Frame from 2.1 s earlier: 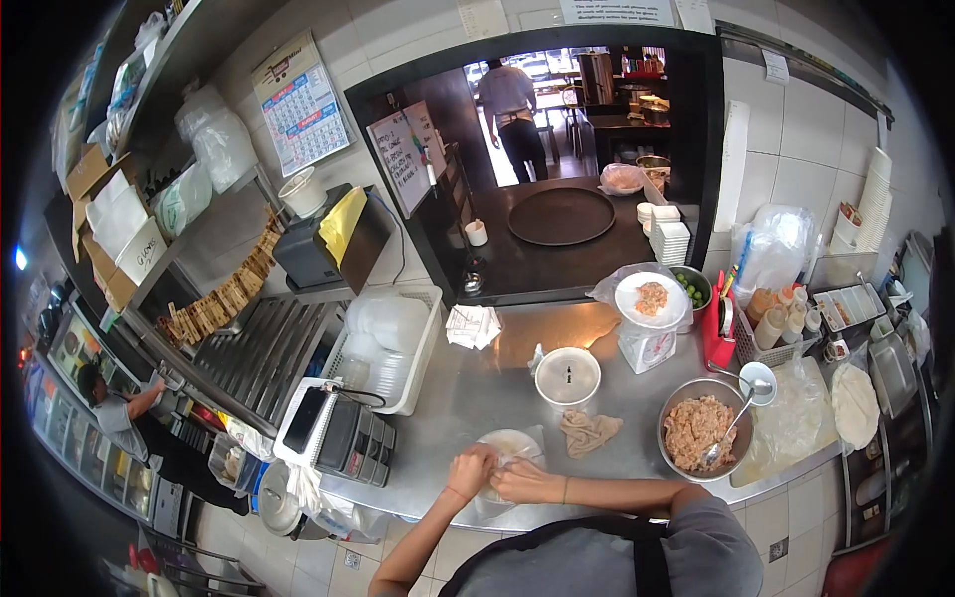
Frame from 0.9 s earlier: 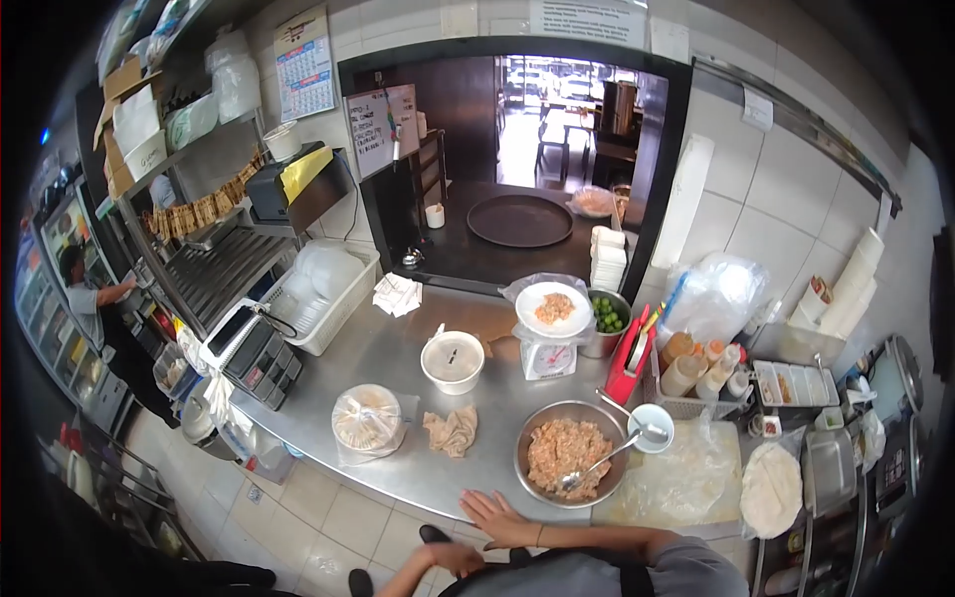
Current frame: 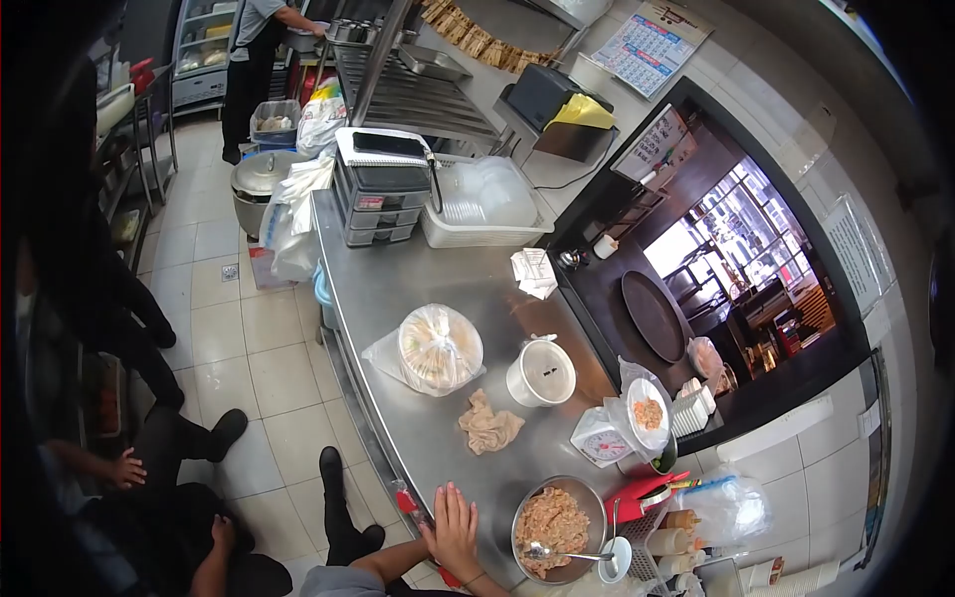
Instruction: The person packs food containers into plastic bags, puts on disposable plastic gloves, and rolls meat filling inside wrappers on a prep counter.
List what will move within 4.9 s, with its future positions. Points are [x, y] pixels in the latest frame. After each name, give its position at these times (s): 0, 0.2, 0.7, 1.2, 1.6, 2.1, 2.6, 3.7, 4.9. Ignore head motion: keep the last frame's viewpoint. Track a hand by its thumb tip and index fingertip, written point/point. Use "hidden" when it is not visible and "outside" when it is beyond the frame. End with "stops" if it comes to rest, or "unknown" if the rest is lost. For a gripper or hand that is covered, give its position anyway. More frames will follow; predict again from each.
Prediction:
red carrier bag: [406, 501] [406, 501] [406, 501] [406, 501] [411, 500] [413, 505] [382, 503] [358, 495] [354, 316]
left hand: [464, 514]/[471, 519] [464, 514]/[471, 519] [468, 514]/[475, 518] [466, 518]/[473, 521] [460, 517]/[466, 521] [458, 508]/[463, 510] [367, 499]/[368, 486] [332, 501]/[337, 503] [356, 342]/[359, 330]
right hand: [423, 526]/[442, 492] [423, 527]/[442, 492] [424, 524]/[441, 491] [423, 525]/[440, 491] [430, 526]/[446, 491] [435, 524]/[448, 494] [417, 530]/[449, 493] [368, 481]/[378, 452] [394, 357]/[370, 348]

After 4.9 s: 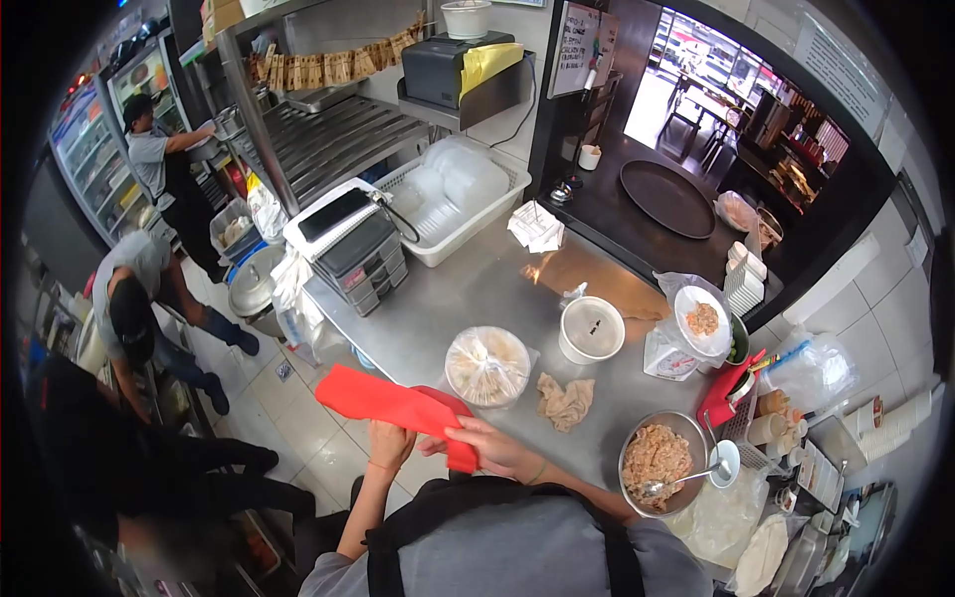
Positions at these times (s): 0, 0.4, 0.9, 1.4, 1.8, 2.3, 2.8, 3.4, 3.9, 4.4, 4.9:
food tub wrapped in clear plastic: [488, 367] [487, 363] [484, 329] [474, 301] stops
red carrier bag: [400, 406] [380, 363] [409, 364] [452, 345] [506, 311] [567, 264] [519, 306] [481, 353] [493, 375] [481, 400] [470, 398]
left hand: [415, 416]/[411, 405] [383, 359]/[375, 369] [425, 351]/[417, 361] [449, 339]/[451, 350] [404, 309]/[390, 309] [461, 326]/[471, 305] [421, 397]/[441, 391] [389, 351]/[389, 332] [445, 392]/[458, 335] [413, 409]/[435, 380] [398, 417]/[421, 385]
right hand: [448, 431]/[426, 431] [490, 390]/[476, 389] [510, 360]/[499, 355] [491, 352]/[498, 351] [611, 330]/[630, 293] [611, 318]/[645, 301] [628, 330]/[641, 316] [594, 356]/[575, 359] [497, 393]/[490, 387] [509, 335]/[517, 339] [515, 330]/[508, 328]

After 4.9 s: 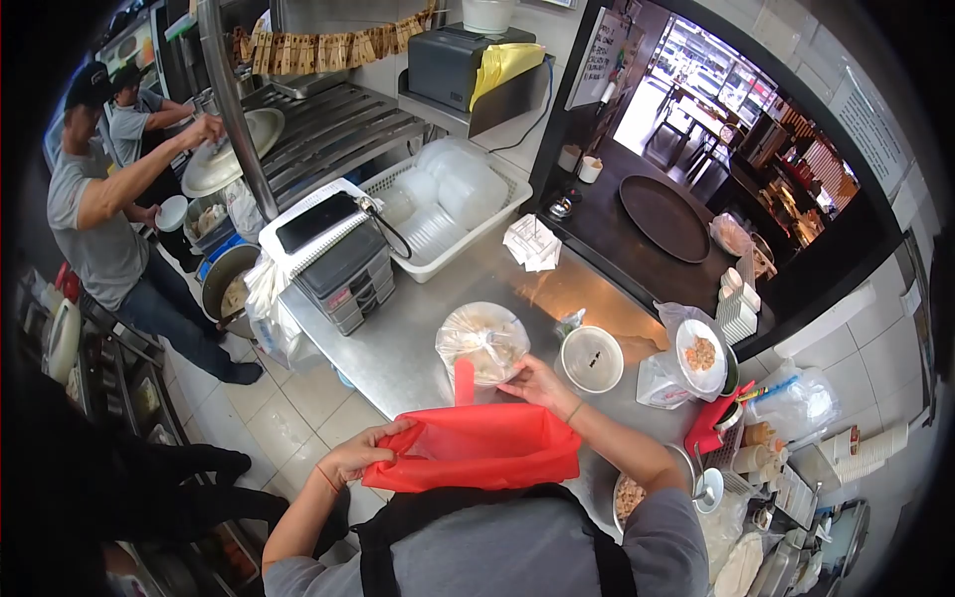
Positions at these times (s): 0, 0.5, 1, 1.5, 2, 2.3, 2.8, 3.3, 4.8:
food tub wrapped in clear plastic: [482, 343] [481, 315] [466, 411] [466, 409] [487, 416] [489, 411] [515, 417] [501, 415] hidden
white lidded tub with black mark: [591, 360] [591, 360] [591, 360] [591, 360] [591, 360] [591, 360] [598, 353] [574, 318] [484, 397]
red carrier bag: [475, 448] [501, 429] [427, 419] [417, 414] [461, 415] [499, 409] [532, 406] [490, 410] [466, 408]
left hand: [395, 463]/[417, 425] [439, 397]/[452, 370] [419, 424]/[434, 368] [396, 416]/[387, 411] [449, 437]/[453, 440] [425, 377]/[451, 369] [403, 399]/[439, 367] [368, 420]/[400, 388] [406, 424]/[408, 386]
right hand: [515, 363]/[505, 358] [530, 343]/[503, 331] [504, 418]/[494, 413] [530, 419]/[532, 417] [538, 415]/[544, 419] [572, 370]/[563, 354] [613, 343]/[616, 336] [606, 330]/[603, 341] [550, 321]/[550, 310]

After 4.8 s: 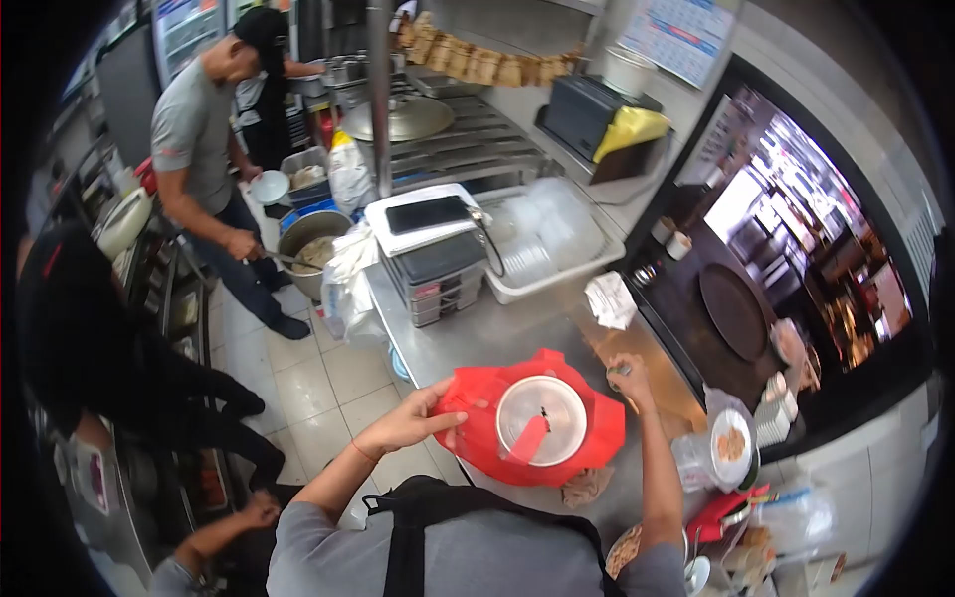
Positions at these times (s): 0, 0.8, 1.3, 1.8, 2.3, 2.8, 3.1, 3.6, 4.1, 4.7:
white lidded tub with black mark: [540, 419] [546, 420] [564, 433] [561, 435] [558, 436] [554, 438] hidden hidden hidden hidden
red carrier bag: [525, 422] [548, 422] [546, 428] [537, 435] [537, 430] [526, 434] [539, 428] [613, 392] [720, 313] [729, 325]
white paper order slip: hidden hidden hidden hidden [925, 391] [573, 458] hidden hidden hidden hidden
left hand: [466, 419]/[478, 387] [503, 442]/[502, 392] [497, 421]/[499, 369] [517, 439]/[528, 409] [500, 417]/[518, 395] [493, 417]/[489, 376] [595, 430]/[598, 396] [726, 314]/[735, 309] [790, 276]/[782, 275] [759, 330]/[780, 300]
right hand: [609, 375]/[612, 365] [504, 486]/[513, 479] [672, 444]/[678, 411] unknown

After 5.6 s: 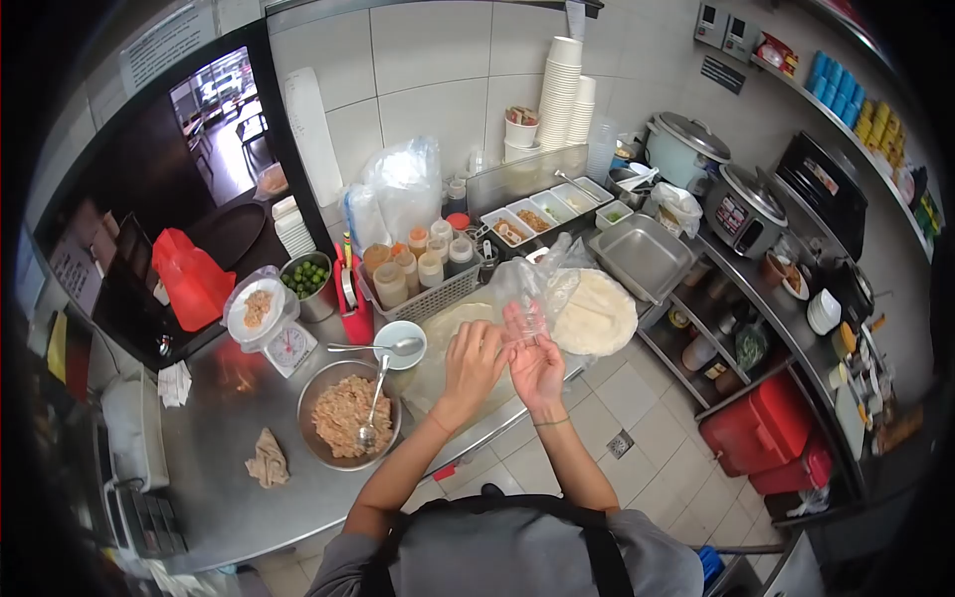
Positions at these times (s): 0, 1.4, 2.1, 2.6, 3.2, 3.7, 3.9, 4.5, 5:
left hand: [508, 346]/[502, 335] [504, 369]/[500, 367] [538, 278]/[533, 273] [479, 325]/[467, 335] [521, 274]/[517, 287] [556, 310]/[549, 297] [543, 308]/[537, 302] [519, 316]/[513, 310] [526, 328]/[499, 322]
right hand: [546, 334]/[534, 303] [436, 213]/[390, 223] [538, 179]/[519, 178] [542, 181]/[530, 172] [457, 241]/[492, 190] [519, 237]/[529, 235] [505, 244]/[495, 234] [508, 237]/[501, 230] [531, 214]/[499, 218]

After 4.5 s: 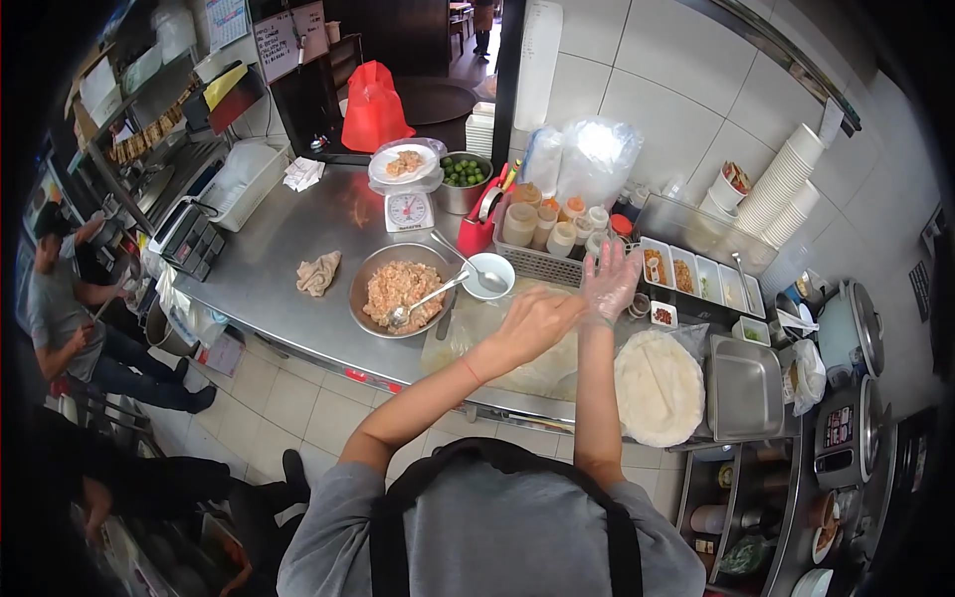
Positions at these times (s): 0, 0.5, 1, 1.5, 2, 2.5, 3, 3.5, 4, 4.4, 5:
portion of minced meat filling: [404, 163] [404, 163] [404, 163] [404, 163] [404, 163] [404, 163] [404, 163] [404, 168] [443, 121] [517, 133] [574, 290]
small white plate: [404, 164] [404, 164] [404, 164] [404, 164] [404, 164] [404, 164] [404, 164] [403, 165] [403, 177] [405, 187] [413, 181]
left hand: [582, 325]/[581, 315] [576, 338]/[558, 313] [584, 357]/[582, 354] [472, 342]/[477, 346] [479, 299]/[523, 303] [496, 229]/[506, 217] [369, 184]/[368, 183] [380, 178]/[374, 168] [377, 187]/[374, 178] [378, 193]/[369, 178] [417, 187]/[415, 180]
right hand: [635, 257]/[638, 250] [670, 254]/[644, 238] [684, 255]/[670, 210] [512, 332]/[519, 309] [489, 372]/[490, 351] [502, 358]/[495, 346] [423, 172]/[417, 162] [389, 176]/[392, 165] [449, 102]/[443, 107] [538, 112]/[513, 108] [585, 278]/[574, 264]

